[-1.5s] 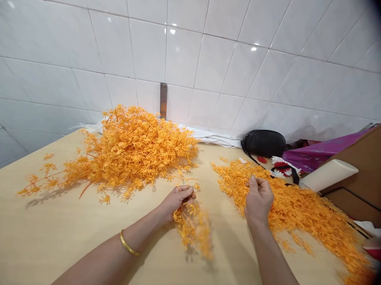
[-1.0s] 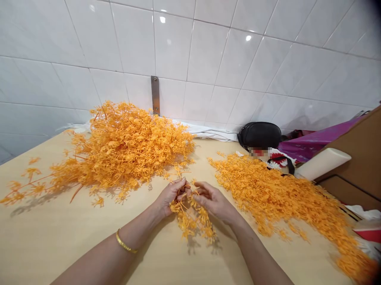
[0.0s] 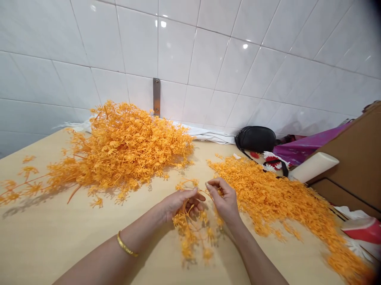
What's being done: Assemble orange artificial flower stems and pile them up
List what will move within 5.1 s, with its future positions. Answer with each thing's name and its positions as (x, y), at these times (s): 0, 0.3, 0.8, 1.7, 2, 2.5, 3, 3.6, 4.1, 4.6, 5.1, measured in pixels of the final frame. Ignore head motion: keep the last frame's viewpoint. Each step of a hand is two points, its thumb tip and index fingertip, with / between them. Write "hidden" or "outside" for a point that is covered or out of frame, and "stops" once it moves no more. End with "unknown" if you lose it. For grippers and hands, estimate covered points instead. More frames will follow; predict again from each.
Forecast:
orange artificial flower branch: (193, 224) (190, 217) (195, 221) (194, 222) (194, 219) (195, 220) (194, 218) (193, 218) (191, 218) stops
left hand: (199, 189)/(204, 201) (193, 187)/(194, 191) (199, 195)/(200, 199) (196, 191)/(195, 195) (194, 189)/(194, 192) (200, 194)/(197, 197) (194, 185)/(194, 190) (200, 194)/(193, 199) (194, 189)/(192, 193) (198, 191)/(196, 196) (191, 188)/(192, 192)
right hand: (208, 186)/(207, 188) (193, 208)/(188, 206) (199, 191)/(197, 190) (221, 187)/(224, 193) (214, 186)/(214, 195) (203, 192)/(205, 199) (207, 189)/(209, 195) (223, 180)/(224, 187) (210, 186)/(206, 180) (203, 191)/(205, 194) (227, 180)/(229, 178)

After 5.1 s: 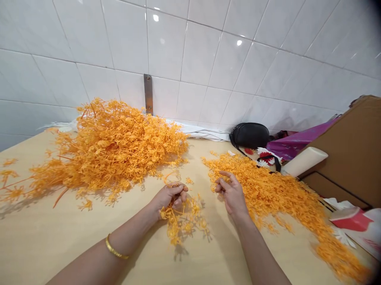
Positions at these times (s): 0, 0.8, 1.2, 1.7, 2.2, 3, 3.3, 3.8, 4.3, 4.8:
orange artificial flower branch: (183, 218) (182, 212) (182, 217) (184, 211) (186, 218) (186, 214) (186, 214) (183, 210) (184, 207) (189, 205)
left hand: (185, 186)/(186, 191) (183, 183)/(186, 187) (185, 185)/(185, 189) (180, 179)/(183, 183) (187, 184)/(188, 191) (184, 183)/(185, 190) (186, 185)/(187, 191) (177, 175)/(184, 180) (178, 174)/(183, 175) (196, 194)/(191, 193)
right hand: (221, 177)/(223, 176) (202, 186)/(208, 190) (238, 175)/(243, 180) (202, 189)/(203, 180) (206, 182)/(208, 192) (218, 178)/(213, 180) (207, 182)/(208, 191) (214, 181)/(209, 179) (192, 192)/(192, 193) (199, 185)/(200, 190)

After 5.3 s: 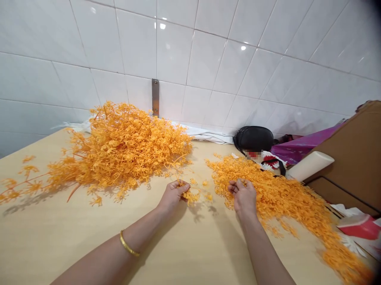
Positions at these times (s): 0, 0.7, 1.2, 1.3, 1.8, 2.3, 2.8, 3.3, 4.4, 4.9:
orange artificial flower branch: (190, 194) (192, 198) (186, 197) (189, 197) (185, 195) (184, 196) (187, 194) (187, 200) (190, 190) (199, 187)
left hand: (190, 184)/(187, 186) (196, 188)/(190, 187) (195, 189)/(189, 191) (193, 187)/(188, 189) (191, 184)/(185, 185) (194, 189)/(188, 192) (191, 183)/(187, 185) (198, 191)/(191, 195) (190, 179)/(195, 176) (202, 195)/(204, 201)
right hand: (238, 175)/(242, 178) (200, 186)/(201, 189) (243, 174)/(242, 182) (240, 174)/(242, 178) (201, 195)/(205, 199) (244, 175)/(241, 180) (196, 190)/(195, 189) (209, 188)/(217, 197) (197, 190)/(196, 178) (210, 187)/(209, 183)

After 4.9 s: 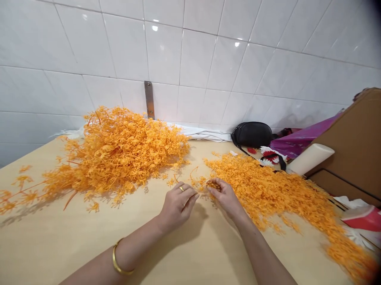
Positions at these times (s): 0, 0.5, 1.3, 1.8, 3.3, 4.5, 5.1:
orange artificial flower branch: (196, 188) (188, 187) (184, 196) (183, 200) (168, 187) (183, 207) (183, 197)
left hand: (199, 197)/(202, 202) (188, 189)/(191, 185) (188, 182)/(185, 187) (191, 188)/(186, 190) (178, 172)/(169, 178) (190, 185)/(184, 190) (189, 185)/(184, 189)
right hand: (208, 187)/(207, 183) (212, 180)/(206, 175) (201, 184)/(203, 195) (203, 182)/(201, 195) (219, 180)/(224, 187) (210, 181)/(216, 186) (198, 190)/(198, 190)

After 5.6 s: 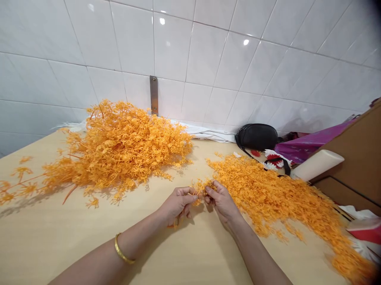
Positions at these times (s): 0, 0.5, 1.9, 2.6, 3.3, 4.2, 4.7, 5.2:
orange artificial flower branch: (192, 198) (194, 201) (190, 214) (190, 211) (187, 209) (190, 218) (189, 207) (188, 203)
left hand: (201, 194)/(199, 199) (202, 194)/(199, 200) (198, 193)/(194, 196) (200, 192)/(200, 195) (194, 188)/(191, 194) (197, 194)/(198, 202) (197, 191)/(193, 200) (197, 193)/(193, 202)
right hand: (204, 187)/(207, 189) (219, 190)/(214, 183) (201, 195)/(204, 193) (204, 191)/(209, 196) (208, 189)/(206, 180) (212, 186)/(215, 187) (215, 183)/(212, 185) (239, 174)/(242, 181)

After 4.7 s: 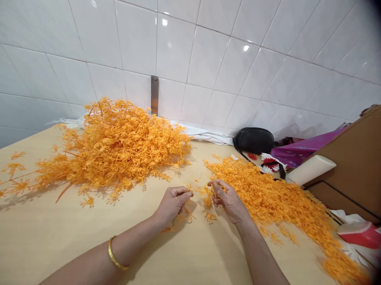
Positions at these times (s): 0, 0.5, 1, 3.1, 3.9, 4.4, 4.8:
pile of small orange flower sprigs: (270, 199) (270, 199) (270, 199) (270, 199) (259, 189) (249, 177) (240, 168)
left hand: (195, 192)/(190, 201) (194, 194)/(190, 203) (198, 196)/(187, 206) outside (249, 216)/(239, 184) (232, 215)/(230, 187) (158, 178)/(162, 180)
right hand: (212, 184)/(209, 186) (236, 176)/(239, 183) (200, 192)/(202, 196) (226, 204)/(223, 182) (257, 197)/(275, 192) unknown

